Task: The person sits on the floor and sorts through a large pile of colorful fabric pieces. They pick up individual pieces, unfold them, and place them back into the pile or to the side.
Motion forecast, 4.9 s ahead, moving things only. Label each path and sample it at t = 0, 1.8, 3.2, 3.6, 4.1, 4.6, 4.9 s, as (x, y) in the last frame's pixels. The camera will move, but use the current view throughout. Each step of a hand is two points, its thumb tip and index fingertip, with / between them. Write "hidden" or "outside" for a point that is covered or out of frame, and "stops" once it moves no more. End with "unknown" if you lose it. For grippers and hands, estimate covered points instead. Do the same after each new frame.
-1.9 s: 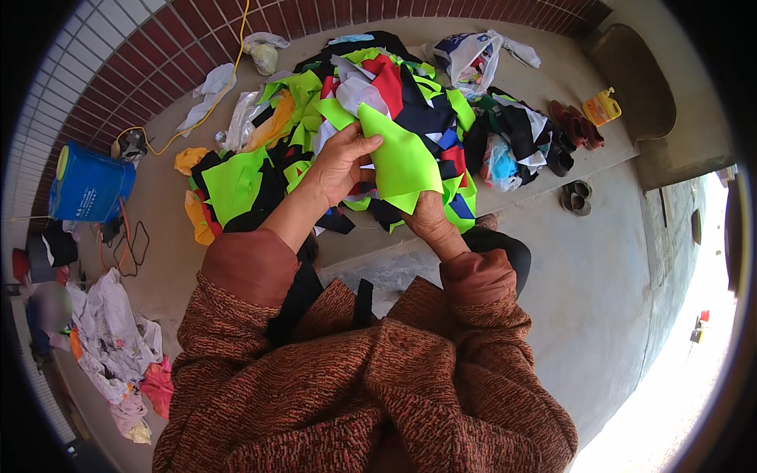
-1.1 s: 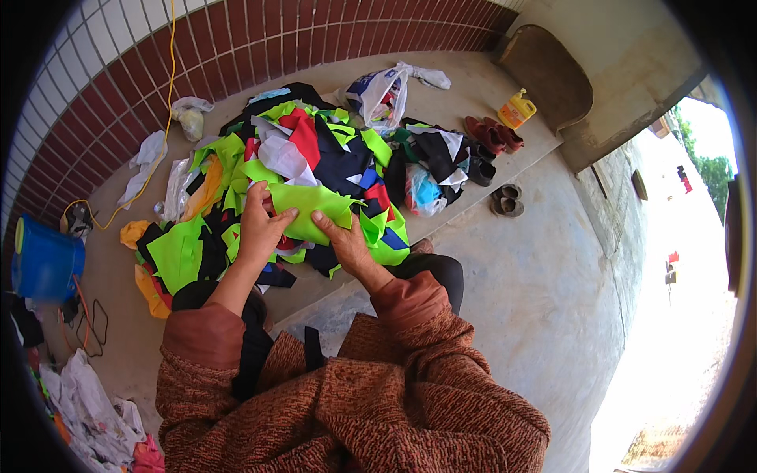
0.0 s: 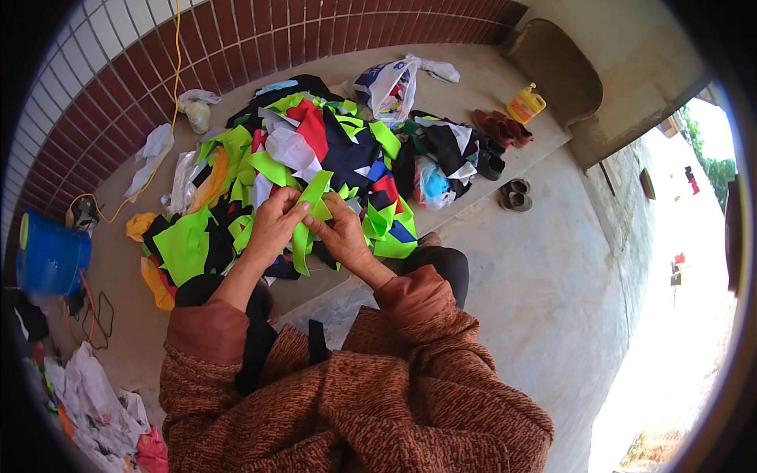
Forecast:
neon green fabric piece: (312, 207) (294, 220) (185, 250) stops
long white fabric piece: (290, 147) (290, 147) (290, 147) (290, 147) (288, 153) (342, 145) (371, 141)
left hand: (306, 206)/(303, 205) (286, 187)/(302, 184) (150, 217)/(146, 217) (172, 189)/(173, 182) (175, 183)/(175, 175) (215, 178)/(217, 172) (270, 181)/(268, 175)
right hand: (306, 221)/(309, 206) (295, 247)/(295, 233) (352, 203)/(353, 198) (323, 211)/(328, 196) (320, 187)/(325, 179) (378, 168)/(368, 167) (398, 156)/(381, 142)

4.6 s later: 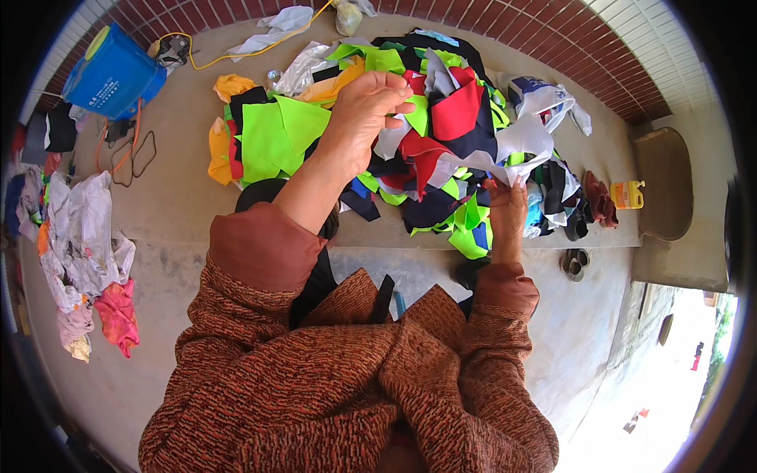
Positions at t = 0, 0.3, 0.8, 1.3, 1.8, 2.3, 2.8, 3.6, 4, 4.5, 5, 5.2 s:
long white fabric piece: (520, 144) (560, 167) (597, 195) (507, 148) (514, 143) (525, 171) (455, 138) (486, 172) (483, 161) (473, 180) (468, 194) (473, 188)
left hand: (403, 91)/(405, 87) (448, 131)/(444, 122) (482, 187)/(482, 159) (483, 109)/(486, 126) (475, 96)/(483, 97) (491, 138)/(484, 154) (439, 73)/(452, 69) (486, 143)/(493, 113) (464, 114)/(473, 108) (470, 159)/(484, 136) (466, 142)/(447, 140) (461, 135)/(446, 143)
right hand: (520, 178)/(512, 170) (553, 185)/(544, 162) (590, 224)/(583, 211) (486, 183)/(474, 168) (509, 172)/(506, 153) (524, 186)/(518, 155) (516, 178)/(505, 171) (491, 180)/(487, 179) (502, 174)/(496, 170) (473, 175)/(485, 170) (501, 177)/(491, 175) (509, 175)/(497, 178)

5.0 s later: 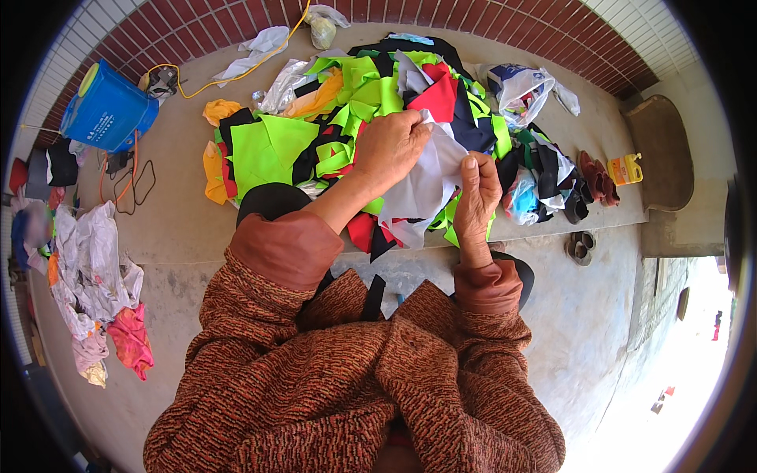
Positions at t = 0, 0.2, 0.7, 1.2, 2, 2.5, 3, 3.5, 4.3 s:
long white fabric piece: (426, 175) (432, 169) (423, 163) (444, 181) (436, 194) (434, 193) (426, 175) (419, 192) (421, 182)
left hand: (431, 130)/(414, 132) (424, 124)/(413, 134) (432, 126)/(426, 141) (430, 179)/(409, 174) (416, 209)/(415, 199) (443, 181)/(449, 176) (428, 160)/(425, 151) (432, 176)/(414, 167) (428, 165)/(410, 159)
right hand: (470, 159)/(461, 159) (481, 156)/(470, 162) (460, 159)/(429, 152) (458, 166)/(469, 132) (491, 150)/(489, 139) (510, 154)/(478, 137) (464, 160)/(457, 165) (446, 160)/(456, 148) (480, 153)/(473, 150)

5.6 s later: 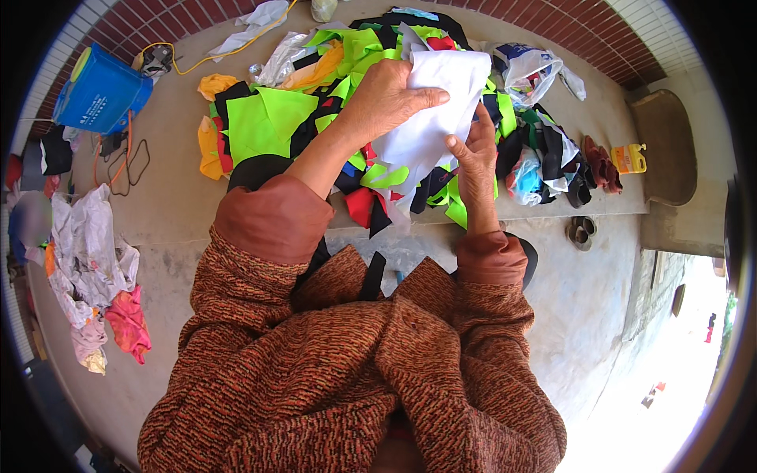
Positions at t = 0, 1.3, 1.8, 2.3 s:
long white fabric piece: (435, 118) (253, 55) (273, 63) (358, 72)
left hand: (445, 100)/(425, 89) (191, 29)/(178, 33) (216, 29)/(205, 30) (346, 42)/(340, 37)
right hand: (444, 139)/(474, 107) (476, 142)/(478, 131) (489, 135)/(464, 134) (467, 134)/(448, 115)

